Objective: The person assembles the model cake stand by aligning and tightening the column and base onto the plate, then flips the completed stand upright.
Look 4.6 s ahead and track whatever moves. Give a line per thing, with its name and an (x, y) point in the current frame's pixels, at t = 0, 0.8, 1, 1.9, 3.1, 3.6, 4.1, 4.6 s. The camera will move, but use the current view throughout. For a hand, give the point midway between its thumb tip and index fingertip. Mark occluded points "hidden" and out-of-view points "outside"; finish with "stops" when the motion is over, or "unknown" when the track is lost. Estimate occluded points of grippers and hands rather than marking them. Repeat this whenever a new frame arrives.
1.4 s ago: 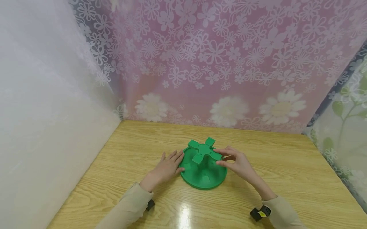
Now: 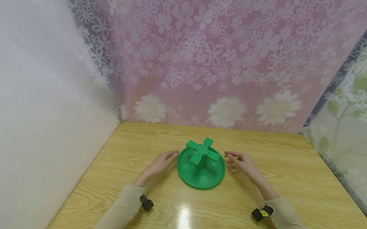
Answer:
green plastic cake stand: (201, 164) (201, 164) (201, 164) (202, 158) (207, 151) (208, 149) (212, 140) (215, 141)
left hand: (182, 153) (184, 158) (185, 160) (185, 150) (188, 147) (189, 147) (191, 144) (193, 143)
right hand: (229, 153) (224, 161) (224, 163) (226, 155) (235, 150) (236, 150) (241, 147) (244, 141)

